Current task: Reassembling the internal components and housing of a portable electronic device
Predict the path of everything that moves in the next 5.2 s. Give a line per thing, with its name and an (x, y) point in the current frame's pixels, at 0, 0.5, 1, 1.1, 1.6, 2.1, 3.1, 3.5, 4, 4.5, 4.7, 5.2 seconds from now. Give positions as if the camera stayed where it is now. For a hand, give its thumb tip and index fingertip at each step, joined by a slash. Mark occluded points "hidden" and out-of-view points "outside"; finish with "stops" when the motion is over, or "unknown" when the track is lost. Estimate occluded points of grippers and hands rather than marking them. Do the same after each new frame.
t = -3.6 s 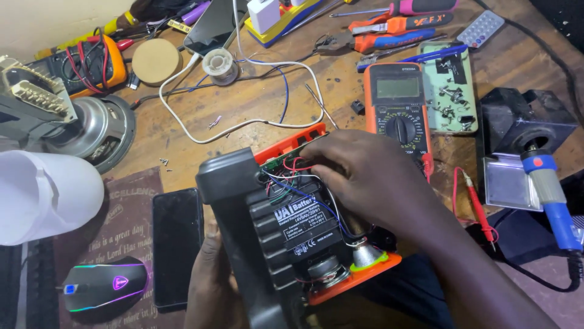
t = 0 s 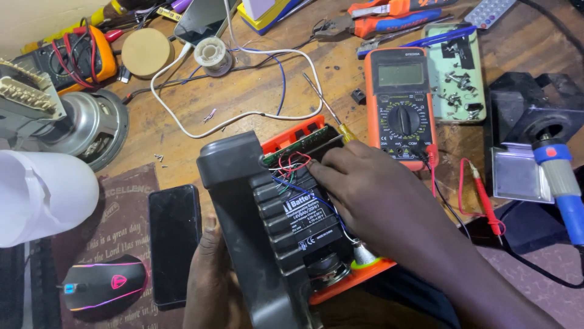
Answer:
black and orange solar lighting unit: (274, 224) (275, 222) (276, 222) (277, 222) (281, 224) (308, 212) (320, 210) (319, 206) (323, 196) (320, 196) (322, 195) (328, 197)
right hand: (329, 193)/(309, 164) (369, 236)/(346, 195) (363, 252)/(339, 201) (361, 252)/(338, 201) (378, 308)/(344, 221) (392, 246)/(366, 184) (403, 209)/(381, 182) (393, 249)/(374, 206) (386, 249)/(373, 220) (405, 247)/(389, 197) (396, 262)/(397, 220) (400, 260)/(393, 215)

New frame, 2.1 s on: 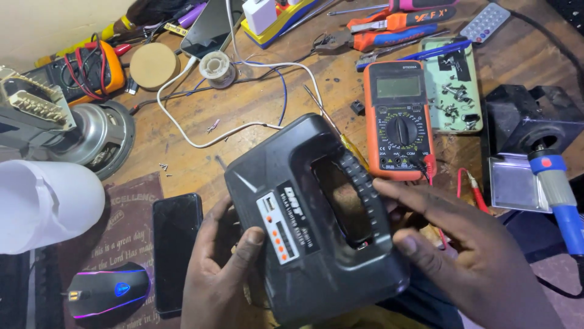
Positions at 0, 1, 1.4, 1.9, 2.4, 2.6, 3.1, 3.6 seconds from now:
black and orange solar lighting unit: (306, 219) (317, 217) (316, 213) (320, 204) stops
left hand: (246, 217)/(246, 196) (277, 224)/(245, 189) (269, 181)/(250, 148) (282, 160)/(273, 140) (275, 158)/(270, 143) (275, 158)/(270, 142) (274, 155)/(273, 140) (265, 156)/(268, 140)
right hand: (385, 252)/(361, 193) (397, 217)/(377, 190) (388, 256)/(370, 214) (382, 256)/(370, 227) (401, 254)/(386, 205) (393, 269)/(394, 227) (396, 267)/(389, 223) (409, 262)/(394, 229)

